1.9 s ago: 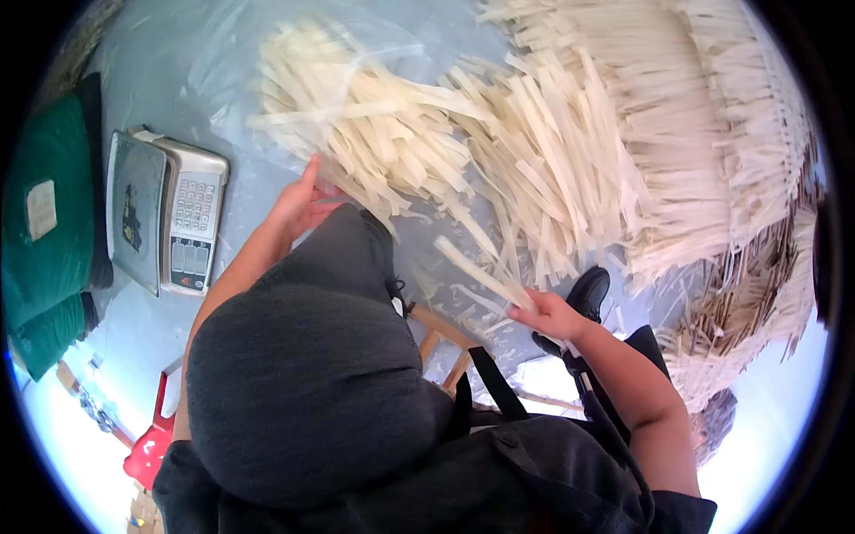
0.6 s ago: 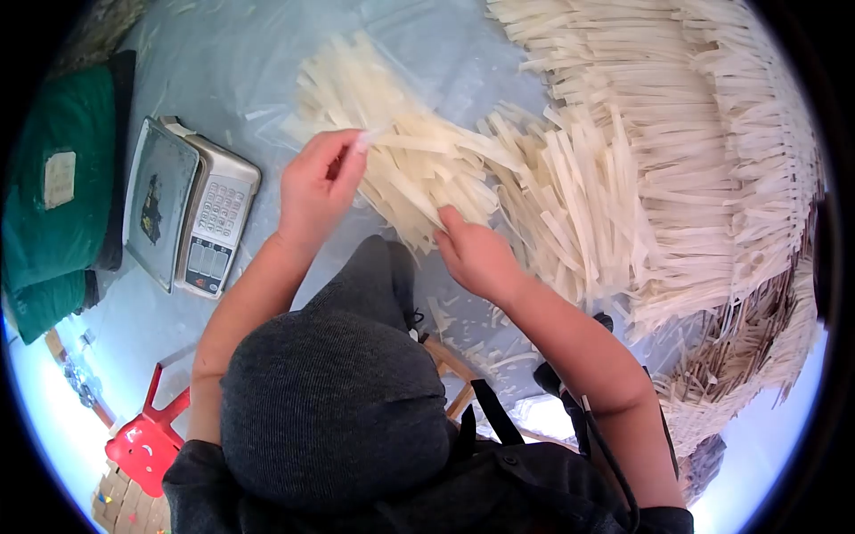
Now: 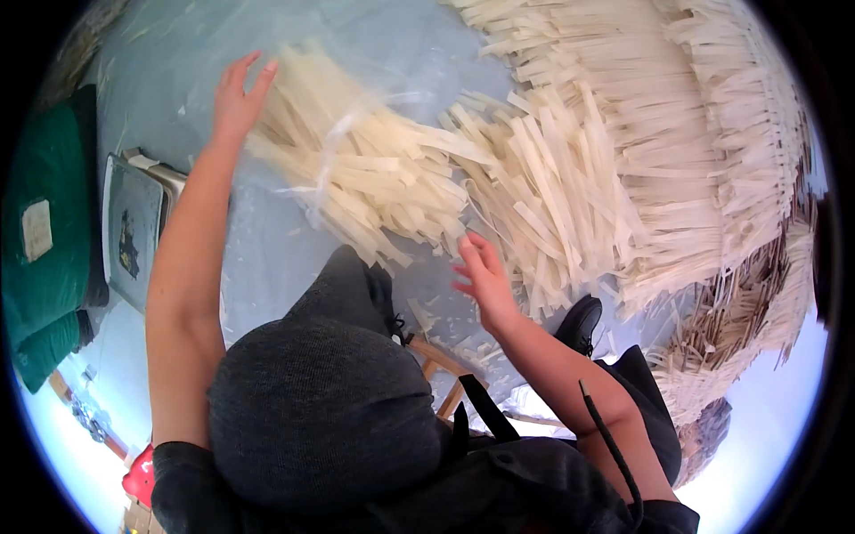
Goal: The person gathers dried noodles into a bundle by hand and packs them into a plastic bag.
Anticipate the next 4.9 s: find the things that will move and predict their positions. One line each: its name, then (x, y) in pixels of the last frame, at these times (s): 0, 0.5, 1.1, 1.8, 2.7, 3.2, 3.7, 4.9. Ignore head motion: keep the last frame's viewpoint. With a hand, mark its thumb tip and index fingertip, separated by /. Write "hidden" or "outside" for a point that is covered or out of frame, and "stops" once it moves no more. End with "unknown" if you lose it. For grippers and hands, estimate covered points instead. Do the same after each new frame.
clear plastic bag of dried noodles: (354, 154) (336, 163) (328, 170) (339, 177) stops
large bundle of flat dried noodles: (532, 207) (532, 207) (532, 207) (532, 207) (546, 193) (553, 185) (547, 216) (549, 228)
left hand: (272, 69)/(256, 52) (247, 123)/(237, 126) (248, 75)/(238, 84) (254, 66)/(248, 50) (516, 195)/(495, 190) (525, 210)/(506, 192) (508, 199)/(502, 193) (503, 200)/(493, 182)
right hand: (464, 245)/(469, 235) (442, 188)/(444, 184) (420, 157)/(420, 142) (469, 243)/(469, 223) (523, 259)/(521, 235) (466, 170)/(466, 158) (605, 146)/(609, 137) (467, 136)/(465, 122)

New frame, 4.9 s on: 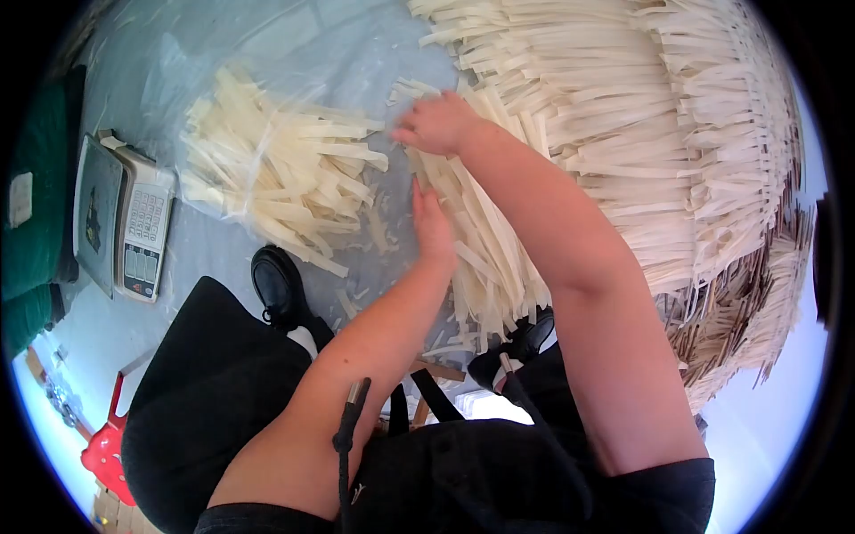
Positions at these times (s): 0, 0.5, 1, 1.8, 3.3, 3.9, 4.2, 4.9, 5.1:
large bundle of flat dried noodles: (481, 220) (470, 242) (465, 246) (438, 271) (429, 284) (471, 335) (553, 448) outside outside
left hand: (430, 188)/(426, 172) (407, 205)/(405, 194) (421, 223)/(419, 218) (438, 247)/(414, 224) (412, 254)/(409, 240) (426, 285)/(468, 263) (587, 483)/(596, 393) outside/(663, 518) outside/(673, 519)
right hand: (386, 118)/(391, 106) (482, 284)/(500, 274) (489, 245)/(510, 217) (452, 271)/(465, 247) (435, 271)/(442, 256) (449, 350)/(486, 276) (507, 470)/(599, 367) outside/(688, 500) outside/(687, 507)

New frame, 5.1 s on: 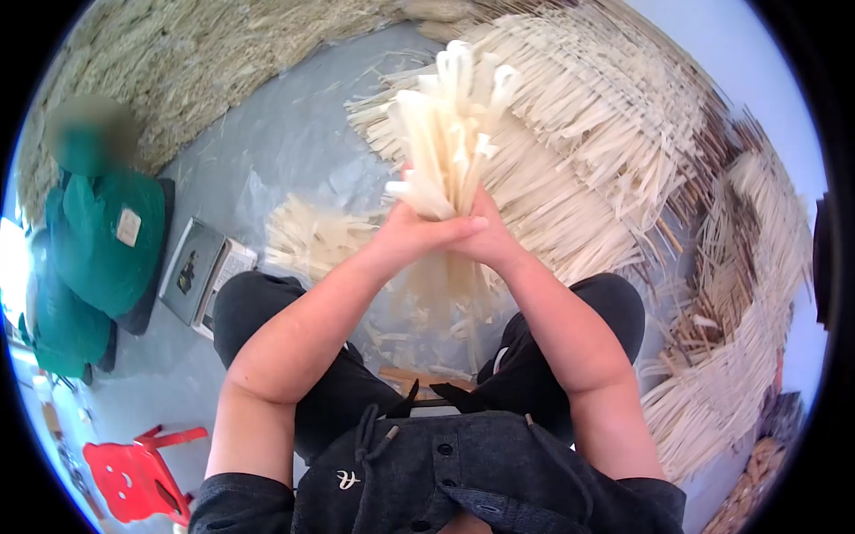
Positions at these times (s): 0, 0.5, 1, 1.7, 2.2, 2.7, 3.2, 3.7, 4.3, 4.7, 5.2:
large bundle of flat dried noodles: (444, 194) (433, 213) (459, 201) (452, 203) (443, 207) (436, 210) (429, 217) (425, 228) (436, 241) (428, 243) (418, 238)
single dried noodle strip: hidden hidden hidden hidden hidden hidden hidden (451, 159) (454, 216) (435, 210) (427, 194)
left hand: (477, 222)/(460, 174) (457, 185)/(437, 153) (444, 186)/(456, 165) (427, 176)/(433, 172) (458, 183)/(448, 163) (440, 177)/(437, 169) (417, 171)/(428, 172) (411, 177)/(427, 180) (432, 191)/(443, 193) (407, 181)/(424, 184) (404, 174)/(412, 176)
right hand: (420, 229)/(439, 159) (427, 216)/(425, 185) (459, 190)/(452, 167) (450, 190)/(448, 169) (433, 212)/(443, 168) (420, 230)/(434, 170) (438, 182)/(435, 163) (449, 173)/(442, 164) (445, 168)/(424, 180) (465, 153)/(452, 168) (430, 214)/(446, 210)

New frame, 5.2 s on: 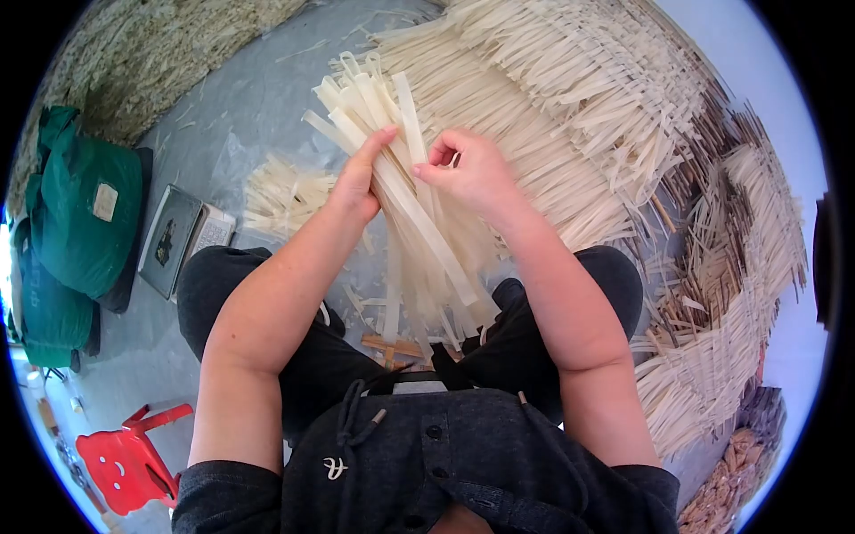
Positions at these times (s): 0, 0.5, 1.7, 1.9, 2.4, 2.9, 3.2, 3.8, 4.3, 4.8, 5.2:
large bundle of flat dried noodles: (405, 198) (402, 181) (356, 133) (358, 130) (323, 110) (332, 108) (334, 107) (348, 109) (333, 104) (365, 130) (379, 121)
single dried noodle strip: (417, 150) (519, 127) hidden hidden hidden hidden hidden hidden hidden hidden hidden
left hand: (391, 127)/(399, 132) (387, 124)/(400, 130) (285, 93)/(316, 91) (293, 91)/(325, 90) (235, 98)/(264, 86) (239, 100)/(266, 86) (237, 96)/(266, 82) (254, 96)/(283, 84) (257, 86)/(284, 74) (320, 92)/(342, 91) (342, 87)/(358, 84)
right hand: (420, 171)/(437, 168) (508, 103)/(511, 106) (506, 113)/(501, 106) (434, 178)/(434, 159) (560, 107)/(546, 94) (507, 121)/(475, 115) (531, 110)/(512, 100) (534, 108)/(514, 92) (537, 100)/(517, 91) (472, 140)/(473, 137) (465, 131)/(468, 128)

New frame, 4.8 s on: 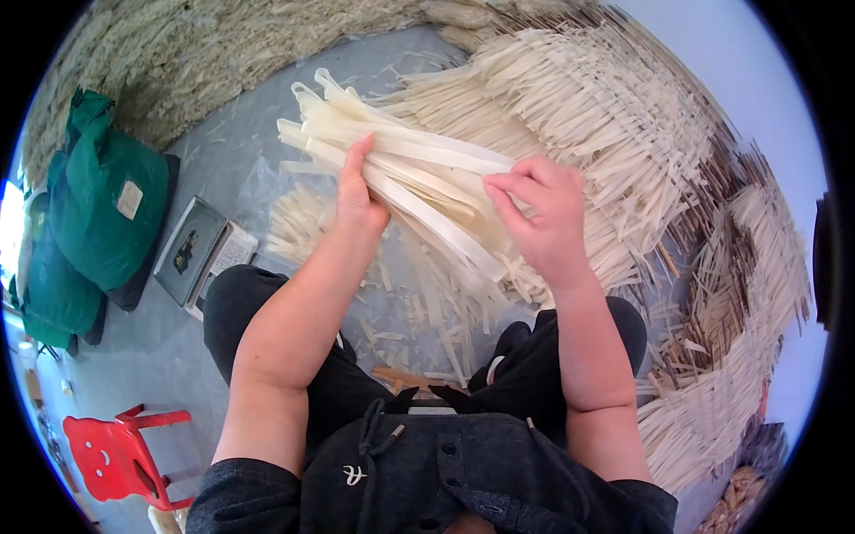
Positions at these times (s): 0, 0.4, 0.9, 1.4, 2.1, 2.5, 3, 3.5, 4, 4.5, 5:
large bundle of flat dried noodles: (407, 176) (419, 168) (420, 161) (419, 158) (441, 218) (448, 223) (446, 230) (413, 233) (428, 221) (448, 227) (451, 233)
left hand: (367, 135)/(384, 135) (388, 134)/(399, 131) (401, 134)/(400, 126) (408, 136)/(394, 121) (426, 171)/(443, 170) (433, 179)/(449, 179) (441, 187)/(452, 187) (394, 186)/(437, 171) (411, 172)/(441, 168) (446, 189)/(455, 187) (454, 192)/(460, 191)
right hand: (501, 194)/(503, 192) (494, 185)/(497, 183) (489, 189)/(491, 188) (496, 183)/(498, 181) (527, 151)/(523, 142) (501, 158)/(493, 150) (507, 167)/(505, 163) (472, 159)/(449, 162) (469, 156)/(446, 158) (498, 179)/(491, 183) (510, 178)/(512, 180)

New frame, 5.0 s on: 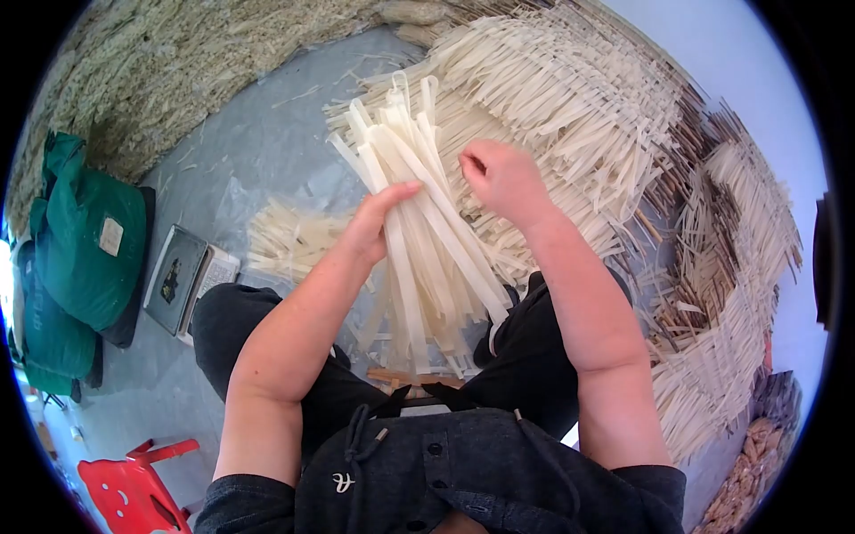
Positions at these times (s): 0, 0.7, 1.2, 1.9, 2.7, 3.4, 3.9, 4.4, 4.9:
large bundle of flat dried noodles: (418, 224) (394, 199) (391, 198) (390, 197) (389, 196) (387, 195) (379, 191) (380, 196) (394, 210)
left hand: (415, 183)/(422, 182) (359, 150)/(379, 150) (360, 146)/(378, 145) (353, 145)/(370, 141) (353, 143)/(369, 136) (349, 142)/(366, 136) (345, 141)/(365, 136) (348, 147)/(367, 141) (390, 158)/(406, 164)
right hand: (468, 162)/(470, 164) (641, 368)/(578, 409) (558, 376)/(512, 412) (513, 401)/(488, 439) (519, 418)/(503, 452) (526, 429)/(517, 462) (473, 428)/(479, 462) (443, 106)/(413, 114) (370, 227)/(389, 163)

